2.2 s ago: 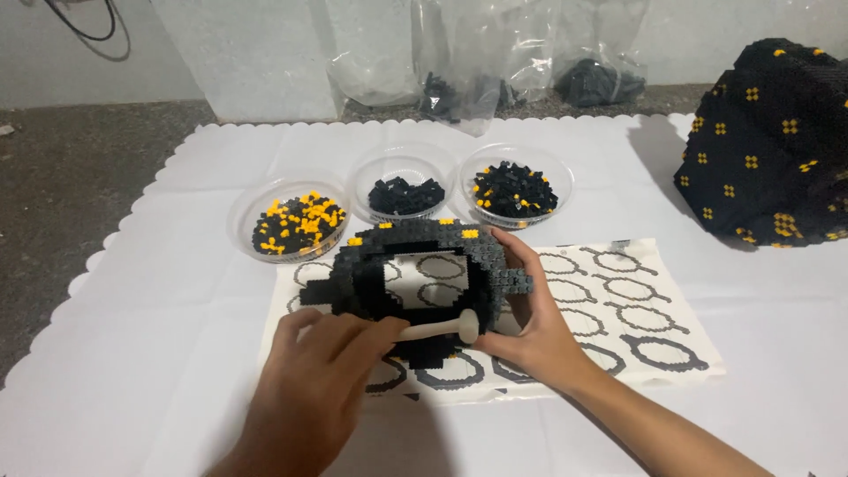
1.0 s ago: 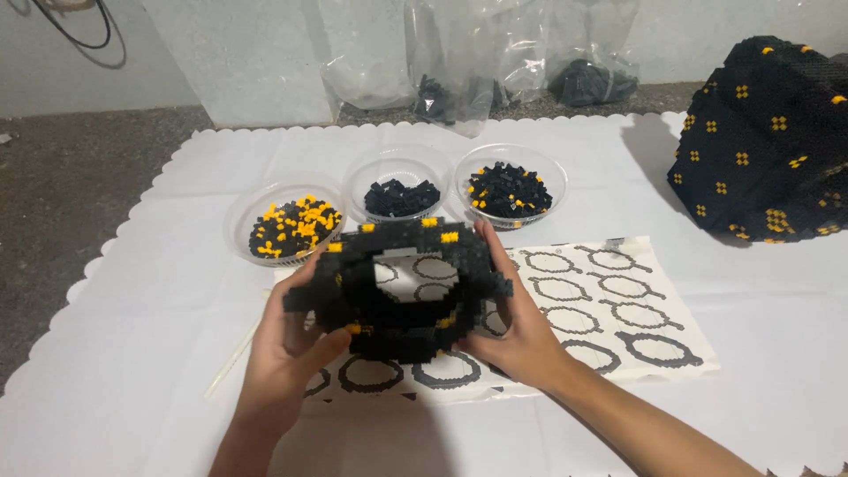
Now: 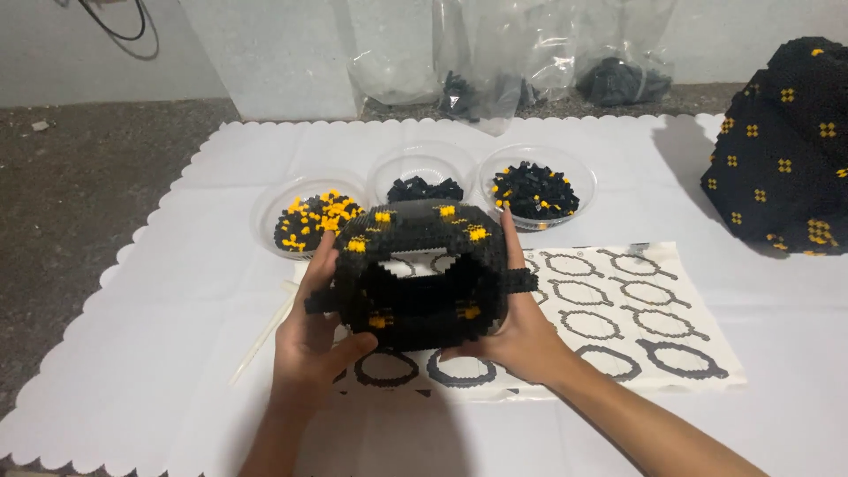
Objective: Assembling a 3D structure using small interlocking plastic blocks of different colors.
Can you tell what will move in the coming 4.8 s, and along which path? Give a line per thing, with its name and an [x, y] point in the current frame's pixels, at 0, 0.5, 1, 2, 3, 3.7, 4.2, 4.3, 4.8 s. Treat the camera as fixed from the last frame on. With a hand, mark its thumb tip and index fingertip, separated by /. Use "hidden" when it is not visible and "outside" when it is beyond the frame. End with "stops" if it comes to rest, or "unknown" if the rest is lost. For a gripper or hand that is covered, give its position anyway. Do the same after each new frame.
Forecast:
hollow black and yellow block structure: [421, 276] [425, 277] [419, 270] [420, 272] [418, 276] [421, 272] [440, 274] stops
left hand: [373, 339]/[336, 259] [376, 337]/[345, 258] [369, 311]/[336, 244] [356, 314]/[329, 241] [467, 340]/[471, 323] [356, 160]/[357, 160] [498, 202]/[510, 211] [498, 198]/[510, 207] [431, 207]/[443, 189]
right hand: [444, 353]/[512, 213] [446, 353]/[510, 212] [455, 335]/[497, 211] [446, 333]/[494, 216] [452, 363]/[501, 227] [447, 334]/[496, 215] [462, 324]/[512, 221] stops

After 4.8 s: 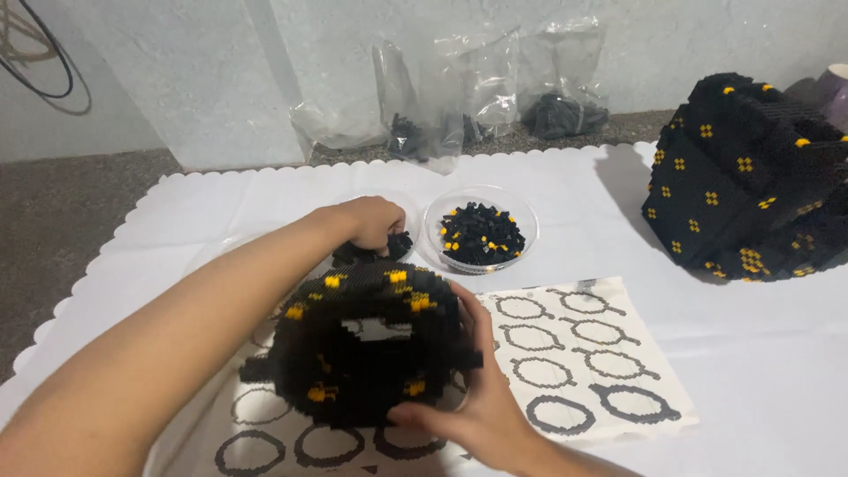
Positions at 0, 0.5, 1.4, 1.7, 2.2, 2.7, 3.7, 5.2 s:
hollow black and yellow block structure: [367, 344] [375, 338] [375, 338] [368, 329] stops
left hand: [382, 255]/[394, 235] [384, 227]/[381, 220] [338, 317]/[354, 309] [404, 377]/[411, 361] [396, 395]/[399, 397] [398, 396]/[386, 407] [398, 396]/[380, 419] [390, 398]/[388, 404]
right hand: [394, 409]/[449, 283] [403, 393]/[450, 275] [408, 421]/[444, 270] [406, 403]/[432, 271] [406, 404]/[431, 269] [418, 380]/[434, 272] [413, 375]/[431, 269] [415, 372]/[432, 270]

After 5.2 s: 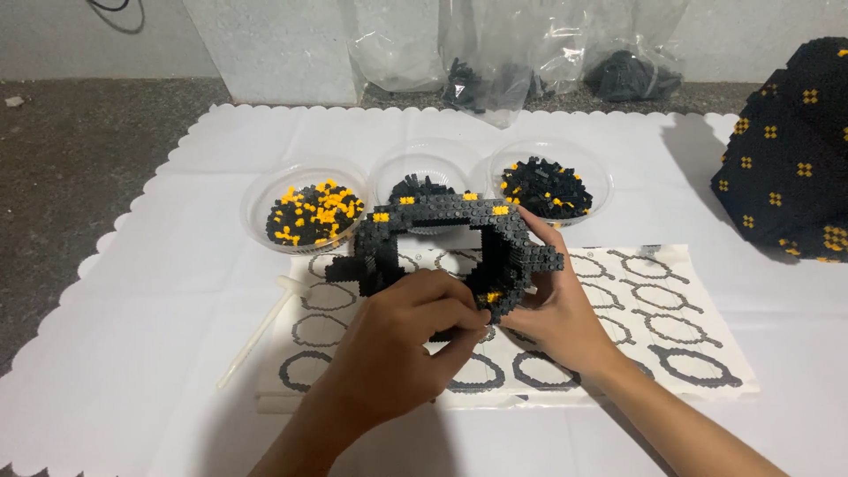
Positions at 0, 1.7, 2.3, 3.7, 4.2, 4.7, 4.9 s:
small white plastic mallet: [257, 334] [380, 375] [472, 367] [437, 360] [413, 367] [259, 327] [234, 362]
left hand: [479, 324]/[479, 329] [343, 400]/[377, 387] [461, 441]/[460, 460] [402, 432]/[400, 396] [386, 405]/[386, 384] [237, 344]/[237, 322] [402, 356]/[412, 332]

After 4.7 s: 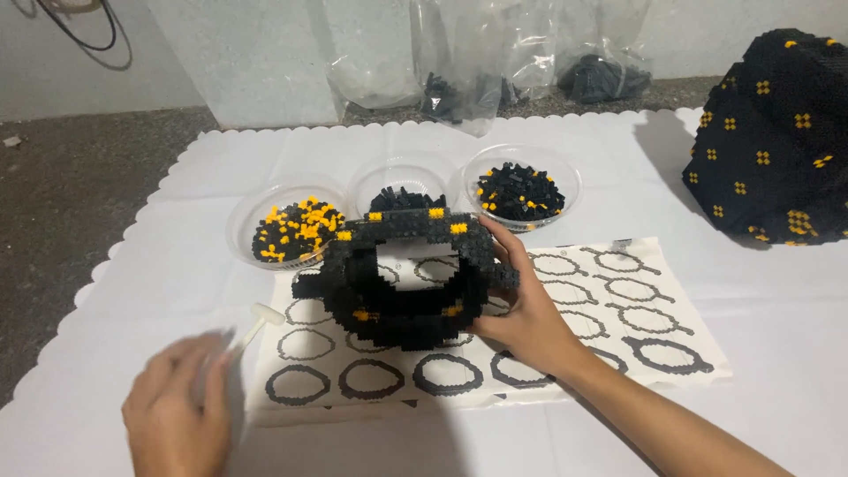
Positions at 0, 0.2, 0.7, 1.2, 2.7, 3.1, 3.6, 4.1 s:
small white plastic mallet: [244, 342] [213, 367] stops
left hand: [224, 359]/[224, 339] [368, 359]/[376, 336] [456, 347]/[464, 326] [432, 336]/[443, 310] [348, 221]/[360, 206] [335, 207]/[359, 204] [337, 203]/[358, 207] [342, 205]/[360, 210]
right hand: [466, 317]/[479, 219] [464, 317]/[480, 221] [459, 321]/[477, 217] [461, 313]/[481, 211] [457, 317]/[481, 217] [458, 318]/[482, 217] [448, 337]/[483, 206] [427, 354]/[485, 211]

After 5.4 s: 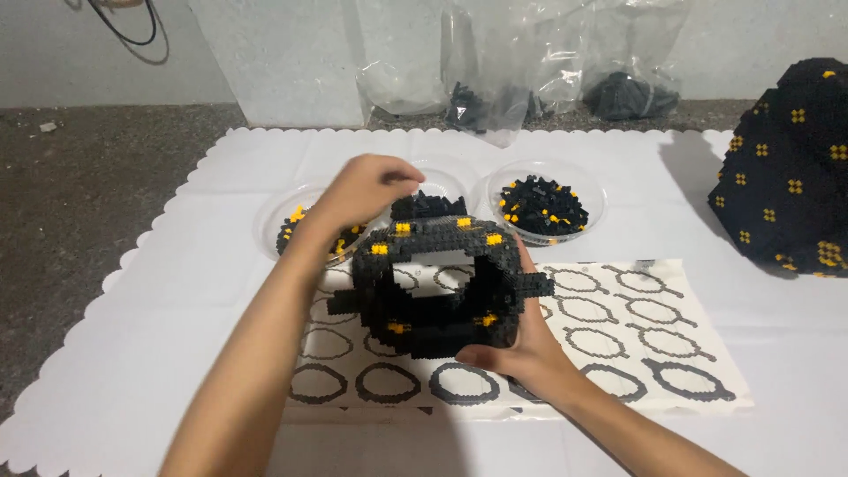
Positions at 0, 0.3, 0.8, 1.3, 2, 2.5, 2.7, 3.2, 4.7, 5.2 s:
left hand: [416, 189]/[424, 185] [404, 210]/[424, 220] [412, 208]/[431, 203] [466, 320]/[476, 305] [458, 319]/[470, 304] [459, 320]/[471, 306] [460, 322]/[474, 309] stops
right hand: [458, 351]/[513, 232] [463, 343]/[510, 239] [461, 336]/[511, 228] [470, 340]/[504, 234] [512, 311]/[504, 241] [512, 309]/[506, 243] [507, 304]/[508, 242] [513, 305]/[503, 238] [505, 313]/[507, 248] [508, 313]/[509, 244]

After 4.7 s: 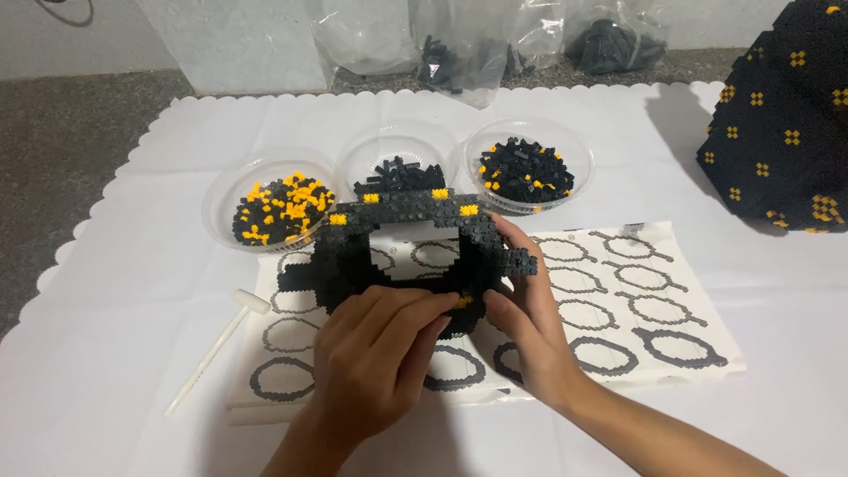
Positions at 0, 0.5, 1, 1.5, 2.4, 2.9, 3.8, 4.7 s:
hollow black and yellow block structure: [407, 265] [409, 265] [411, 267] [411, 267] [415, 274] [433, 302] [404, 280] [411, 252]
left hand: [439, 313]/[455, 298] [442, 316]/[458, 302] [444, 319]/[462, 305] [444, 319]/[465, 303] [450, 365]/[470, 338] [486, 393]/[495, 371] [439, 327]/[444, 308] [367, 277]/[395, 267]
right hand: [492, 297]/[492, 220] [495, 297]/[494, 215] [499, 302]/[494, 214] [502, 295]/[494, 213] [560, 275]/[501, 204] [565, 275]/[500, 225] [560, 287]/[493, 209] [449, 315]/[492, 197]

